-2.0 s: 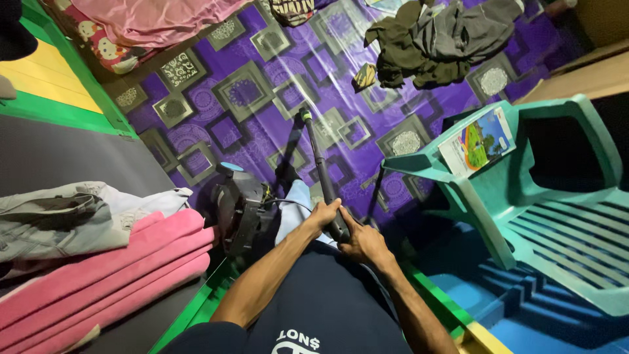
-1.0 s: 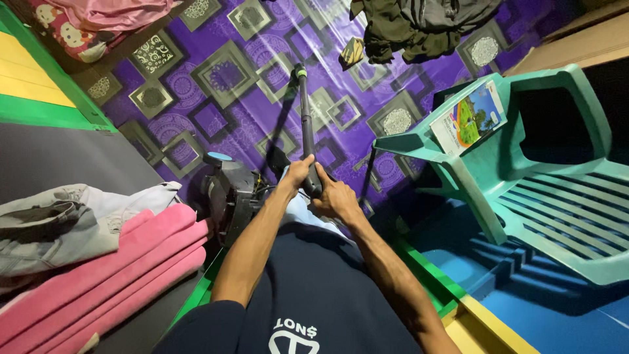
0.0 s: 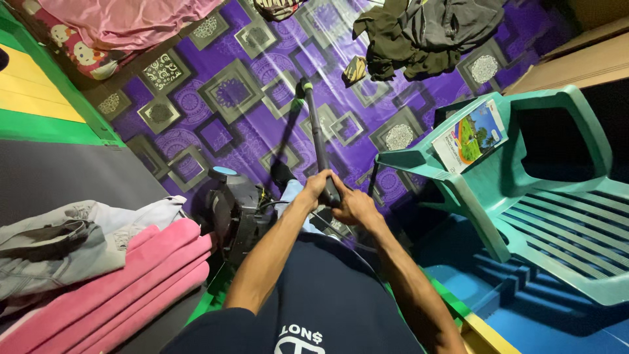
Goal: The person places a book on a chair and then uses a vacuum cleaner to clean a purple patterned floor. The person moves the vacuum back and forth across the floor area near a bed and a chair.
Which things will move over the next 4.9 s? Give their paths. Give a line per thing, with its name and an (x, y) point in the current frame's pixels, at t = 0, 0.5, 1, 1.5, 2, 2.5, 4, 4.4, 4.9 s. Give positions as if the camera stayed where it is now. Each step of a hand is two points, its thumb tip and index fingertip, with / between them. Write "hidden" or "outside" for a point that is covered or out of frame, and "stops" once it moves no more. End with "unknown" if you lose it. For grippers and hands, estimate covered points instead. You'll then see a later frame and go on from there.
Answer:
black vacuum wand with green-ringed nozzle: (319, 144) (332, 183) (330, 148) (325, 102) (294, 53) (297, 67) (290, 48) (294, 61) (310, 107)
left hand: (331, 171)/(334, 178) (348, 206)/(347, 218) (346, 171)/(346, 181) (338, 126)/(337, 136) (307, 79)/(311, 90) (314, 94)/(316, 105) (300, 82)/(304, 93) (307, 94)/(311, 104) (332, 143)/(327, 154)
right hand: (337, 212)/(335, 171) (349, 261)/(351, 216) (348, 218)/(349, 177) (337, 165)/(337, 127) (311, 111)/(308, 75) (317, 127)/(314, 90) (299, 108)/(299, 70) (308, 122)/(307, 85) (332, 178)/(331, 134)

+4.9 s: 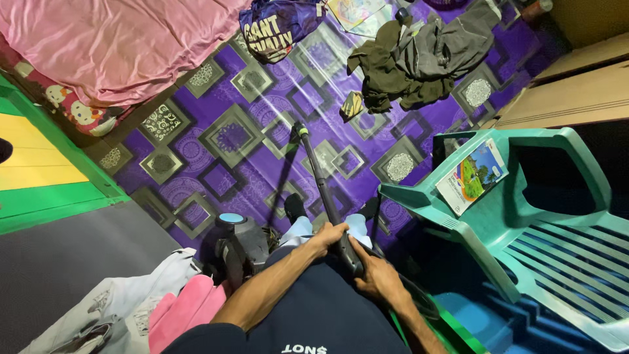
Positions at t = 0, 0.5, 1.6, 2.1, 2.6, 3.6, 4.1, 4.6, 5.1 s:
black vacuum wand with green-ringed nozzle: (325, 196) (315, 171) (312, 182) (322, 237) (305, 265) (226, 242) (221, 221) (214, 234) (232, 253)
black vacuum canister with blue cap: (241, 250) (241, 250) (241, 250) (241, 250) (241, 250) (203, 315) (193, 308) (197, 313) (217, 330)
left hand: (347, 224)/(343, 231) (335, 197)/(335, 206) (327, 201)/(331, 210) (339, 246)/(343, 254) (324, 267)/(330, 272) (258, 286)/(251, 291) (261, 295)/(243, 293) (261, 299)/(248, 299) (265, 299)/(246, 291)
right hand: (357, 280)/(351, 234) (343, 248)/(337, 206) (343, 255)/(336, 216) (365, 313)/(352, 272) (354, 331)/(336, 293) (285, 301)/(267, 276) (283, 285)/(267, 259) (275, 300)/(256, 271) (282, 320)/(269, 280)

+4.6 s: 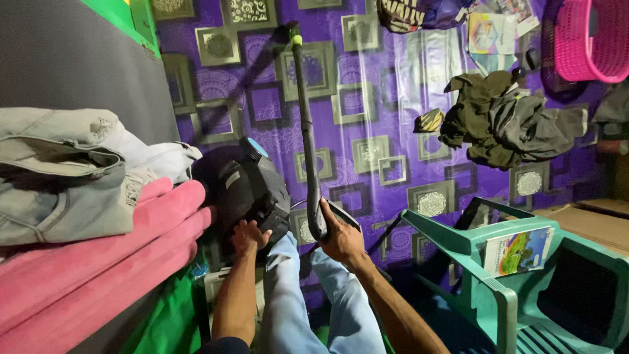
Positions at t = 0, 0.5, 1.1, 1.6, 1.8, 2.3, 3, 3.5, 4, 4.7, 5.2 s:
black vacuum wand with green-ringed nozzle: (308, 134) (323, 161) (353, 171) (351, 135) (350, 124) (372, 60) (388, 30) (387, 35) (385, 38) (392, 90) (398, 112)
black vacuum canister with blue cap: (252, 195) (265, 211) (260, 183) (265, 163) (271, 157) (288, 114) (287, 81) (277, 82) (276, 91) (272, 99) (272, 99)
left hand: (272, 233)/(255, 225) (279, 234)/(260, 216) (276, 208)/(262, 188) (281, 176)/(267, 159) (288, 164)/(272, 149) (300, 119)/(285, 107) (298, 82)/(287, 72) (284, 85)/(272, 78) (292, 107)/(275, 104) (382, 112)/(366, 109) (396, 148)/(375, 140)
right hand: (320, 236)/(325, 196) (327, 258)/(340, 211) (359, 265)/(376, 222) (363, 232)/(382, 189) (363, 217)/(382, 176) (372, 161)/(395, 124) (369, 119)/(397, 92) (370, 125)/(393, 102) (369, 131)/(391, 103) (396, 163)/(416, 137) (413, 192)/(430, 153)

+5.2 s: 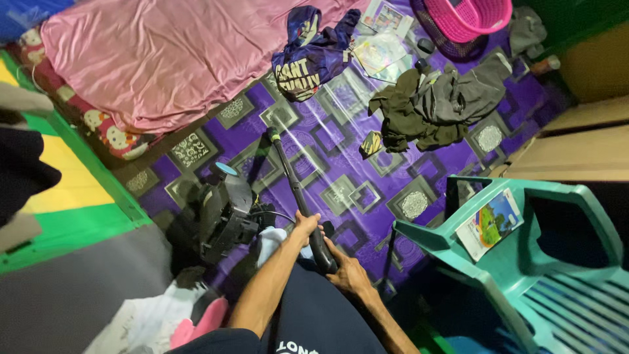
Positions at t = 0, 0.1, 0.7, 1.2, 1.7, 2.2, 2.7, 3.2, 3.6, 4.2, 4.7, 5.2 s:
black vacuum wand with green-ringed nozzle: (299, 197) (297, 194) (275, 163) (261, 125) (255, 125) (271, 154) (276, 149) (265, 120) (260, 127) (233, 140) (256, 154) (274, 175)
left hand: (321, 214)/(306, 209) (318, 208)/(299, 203) (295, 179)/(286, 175) (278, 143)/(270, 143) (269, 138)/(258, 140) (286, 169)/(283, 170) (291, 167)/(286, 165) (278, 142)/(275, 143) (276, 146)/(270, 148) (251, 152)/(246, 158) (275, 166)/(272, 170) (299, 192)/(297, 198)
right hand: (326, 276)/(327, 234) (318, 268)/(324, 228) (290, 233)/(293, 190) (260, 188)/(271, 150) (264, 189)/(266, 152) (287, 220)/(287, 183) (281, 217)/(289, 178) (270, 183)/(278, 143) (270, 191)/(275, 151) (249, 203)/(248, 162) (277, 220)/(275, 178) (298, 244)/(298, 203)

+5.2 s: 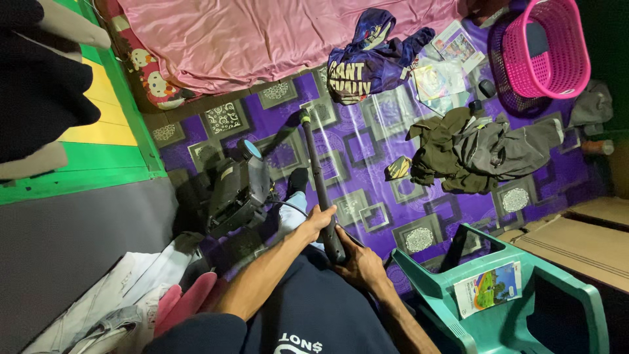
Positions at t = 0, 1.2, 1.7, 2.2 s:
black vacuum wand with green-ringed nozzle: (319, 185) (276, 157) (305, 147) (332, 152)
left hand: (334, 206)/(330, 210) (289, 172)/(293, 181) (315, 163)/(317, 172) (342, 170)/(339, 175)
right hand: (332, 267)/(340, 225) (297, 230)/(294, 189) (319, 219)/(321, 181) (337, 221)/(349, 183)

